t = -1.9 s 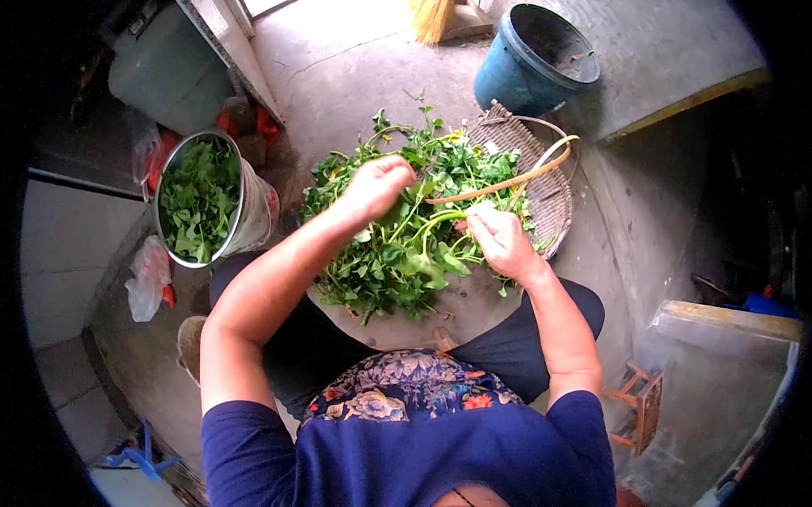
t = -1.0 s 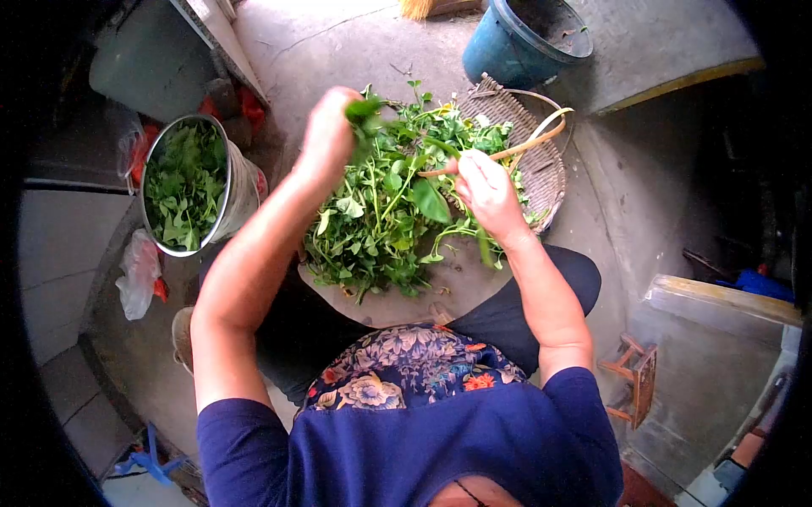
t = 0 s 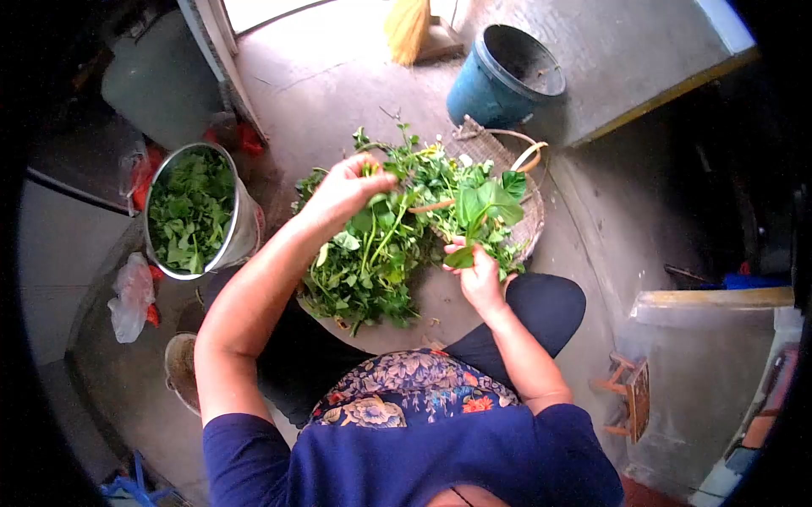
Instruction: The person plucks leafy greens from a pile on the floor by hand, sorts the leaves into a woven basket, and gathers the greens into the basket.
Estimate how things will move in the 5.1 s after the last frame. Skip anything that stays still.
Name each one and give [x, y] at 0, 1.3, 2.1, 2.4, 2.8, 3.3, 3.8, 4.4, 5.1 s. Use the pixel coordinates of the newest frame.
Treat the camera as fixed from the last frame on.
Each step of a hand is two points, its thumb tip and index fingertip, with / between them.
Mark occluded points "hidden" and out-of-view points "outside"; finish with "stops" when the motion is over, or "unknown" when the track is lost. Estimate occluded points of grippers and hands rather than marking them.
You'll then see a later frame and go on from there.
leafy green vine stem: [480, 222] [447, 240] [441, 248] [440, 251] [440, 260] [429, 222] hidden hidden hidden
handful of green leaves: [368, 203] [373, 218] [404, 203] hidden hidden hidden [326, 174] [351, 175] [369, 204]
left hand: [393, 177]/[387, 176] [371, 188]/[380, 190] [415, 226]/[408, 178] [426, 248]/[416, 222] [412, 264]/[407, 243] [383, 214]/[376, 211] [317, 130]/[326, 138] [346, 138]/[351, 145] [370, 164]/[379, 175]
right hand: [462, 255]/[454, 240] [474, 266]/[462, 265] [448, 270]/[438, 278] [449, 268]/[437, 279] [449, 258]/[437, 276] [427, 229]/[421, 236] [491, 262]/[497, 264] [478, 207]/[484, 206] [535, 234]/[526, 231]

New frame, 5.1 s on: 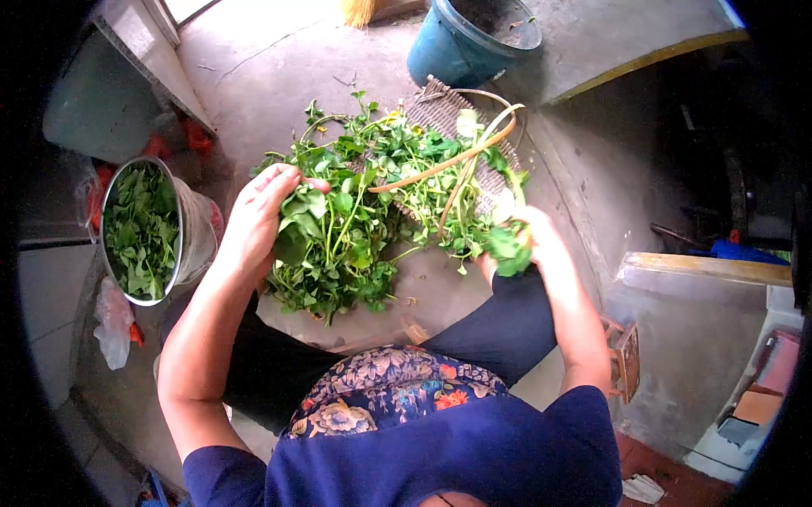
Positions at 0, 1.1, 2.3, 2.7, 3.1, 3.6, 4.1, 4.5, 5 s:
handful of green leaves: [299, 218] [355, 297] [376, 288] [376, 290] [366, 274] [319, 228] [333, 265] [343, 272] [301, 228]
leafy green vine stem: [507, 228] [445, 234] [412, 220] [410, 208] [419, 199] [442, 207] [438, 225] [423, 207] [418, 208]
left hand: [293, 168]/[308, 178] [382, 265]/[386, 264] [396, 249]/[404, 247] [395, 252]/[402, 255] [375, 231]/[371, 247] [318, 196]/[328, 199] [367, 239]/[370, 231] [370, 243]/[364, 245] [365, 250]/[361, 243]
right hand: [513, 211]/[503, 207] [463, 221]/[456, 210] [418, 212]/[410, 201] [423, 190]/[413, 185] [429, 187]/[419, 186] [453, 196]/[449, 190] [430, 230]/[424, 220] [406, 224]/[407, 212] [404, 225]/[402, 212]

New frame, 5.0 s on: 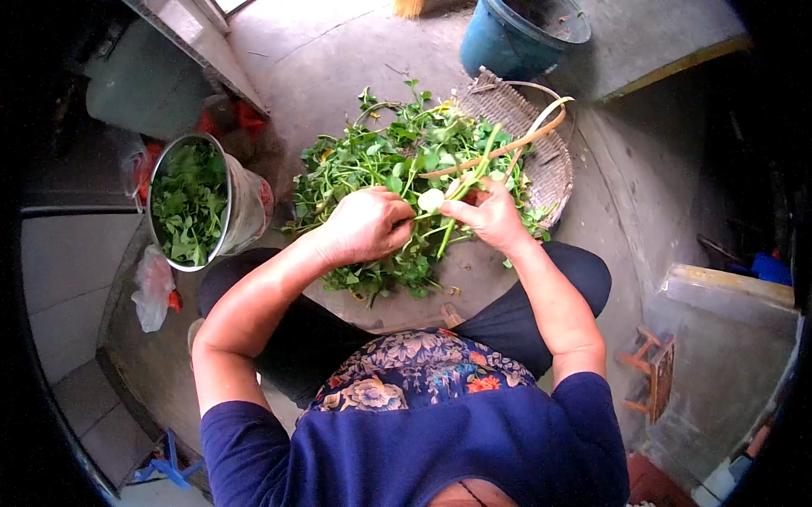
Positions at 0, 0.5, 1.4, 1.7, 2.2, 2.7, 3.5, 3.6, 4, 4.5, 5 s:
handful of green leaves: [345, 201] [305, 152] hidden hidden hidden hidden hidden hidden hidden hidden hidden
leafy green vine stem: [463, 190] [446, 180] hidden hidden hidden hidden hidden hidden hidden hidden hidden
leafy green vine stem: hidden hidden [484, 179] [520, 147] [482, 134] hidden hidden hidden hidden hidden hidden
leafy green vine stem: hidden hidden hidden hidden hidden hidden [522, 177] [538, 152] [592, 132] [474, 167] [448, 208]
left hand: [408, 228]/[405, 221] [285, 126]/[296, 130] [195, 188]/[186, 172] [190, 166]/[183, 140] [427, 296]/[465, 280] [422, 281]/[444, 261] [414, 298]/[436, 284] [408, 300]/[429, 286] [405, 279]/[422, 269] [399, 184]/[401, 179] [429, 212]/[426, 207]
right hand: [448, 207]/[447, 194] [439, 196]/[444, 187] [469, 195]/[482, 187] [540, 173]/[544, 178] [527, 236]/[525, 206] [513, 178]/[524, 179] [529, 182]/[535, 182] [553, 179]/[560, 174] [608, 170]/[630, 158] [487, 166]/[477, 159] [460, 188]/[458, 186]

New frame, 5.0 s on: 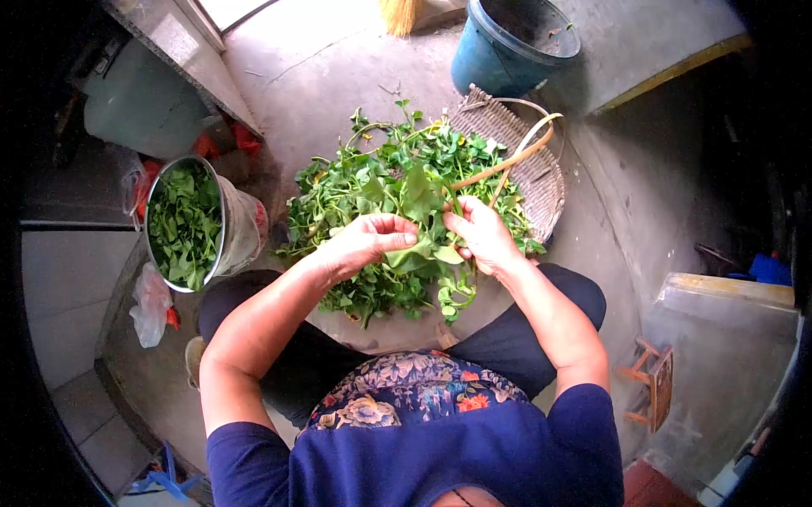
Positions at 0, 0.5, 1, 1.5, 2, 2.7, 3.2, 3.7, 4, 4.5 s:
leafy green vine stem: [434, 234] [435, 221] [429, 230] [430, 218] [428, 202] [410, 227] [410, 228] [410, 231] [423, 241] [446, 263]
left hand: [415, 239]/[412, 234] [407, 219]/[404, 219] [401, 228]/[399, 220] [405, 219]/[404, 234] [408, 236]/[411, 241] [380, 228]/[390, 215] [325, 166]/[333, 169] [385, 236]/[388, 227] [315, 165]/[324, 163] [382, 221]/[383, 206]
right hand: [446, 214]/[443, 212] [440, 214]/[441, 218] [432, 217]/[432, 222] [438, 214]/[436, 214] [434, 220]/[436, 205] [419, 244]/[421, 244] [427, 241]/[430, 240] [422, 241]/[428, 239] [425, 244]/[419, 249] [441, 245]/[427, 260]

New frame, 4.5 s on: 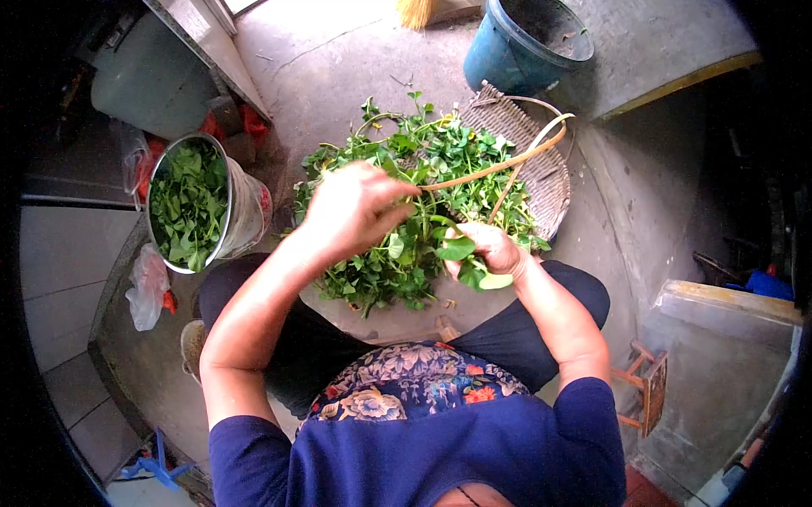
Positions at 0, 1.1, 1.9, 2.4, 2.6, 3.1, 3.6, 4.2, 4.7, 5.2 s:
handful of green leaves: hidden [347, 191] [377, 229] [385, 242] [380, 260] [348, 288] [371, 287] [334, 190] [333, 209] [332, 228]
leafy green vine stem: hidden hidden [532, 174] [588, 176] [510, 201] [431, 280] [447, 265] [478, 245] [455, 280] [448, 267]
left hand: [403, 204]/[405, 189] [341, 154]/[347, 164] [372, 193]/[375, 203] [401, 206]/[405, 217] [416, 235]/[408, 232] [389, 283]/[398, 288] [401, 261]/[407, 269] [328, 158]/[338, 168] [401, 297]/[418, 232] [410, 268]/[404, 246]
right hand: [459, 233]/[443, 246] [522, 201]/[523, 207] [548, 197]/[552, 198] [586, 244]/[582, 236] [530, 264]/[532, 254] [506, 292]/[494, 280] [505, 284]/[497, 270] [500, 282]/[488, 286] [475, 306]/[466, 306] [467, 283]/[452, 293]

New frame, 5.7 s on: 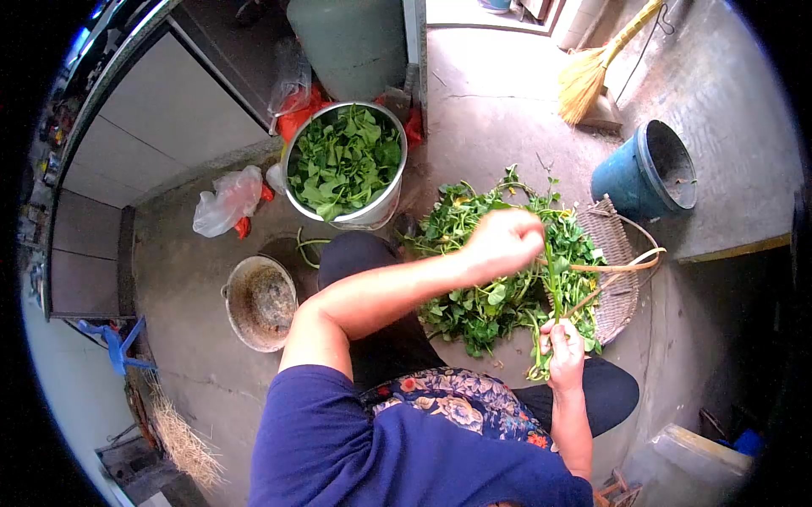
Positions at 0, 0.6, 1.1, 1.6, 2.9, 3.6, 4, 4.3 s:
handful of green leaves: [417, 197] [351, 160] hidden hidden hidden hidden hidden hidden
leafy green vine stem: hidden hidden hidden hidden [648, 299] [566, 255] [564, 262] [568, 267]
left hand: [533, 239]/[536, 240] [371, 176]/[341, 132] [351, 168]/[335, 154] [342, 145]/[336, 109] [555, 306]/[555, 297] [532, 186]/[535, 182] [549, 266]/[544, 254] [544, 264]/[542, 261]
right hand: [558, 323]/[544, 330] [505, 331]/[512, 303] [528, 350]/[529, 332] [611, 310]/[609, 313] [639, 329]/[631, 334] [593, 289]/[597, 273] [581, 292]/[583, 279] [586, 285]/[587, 273]

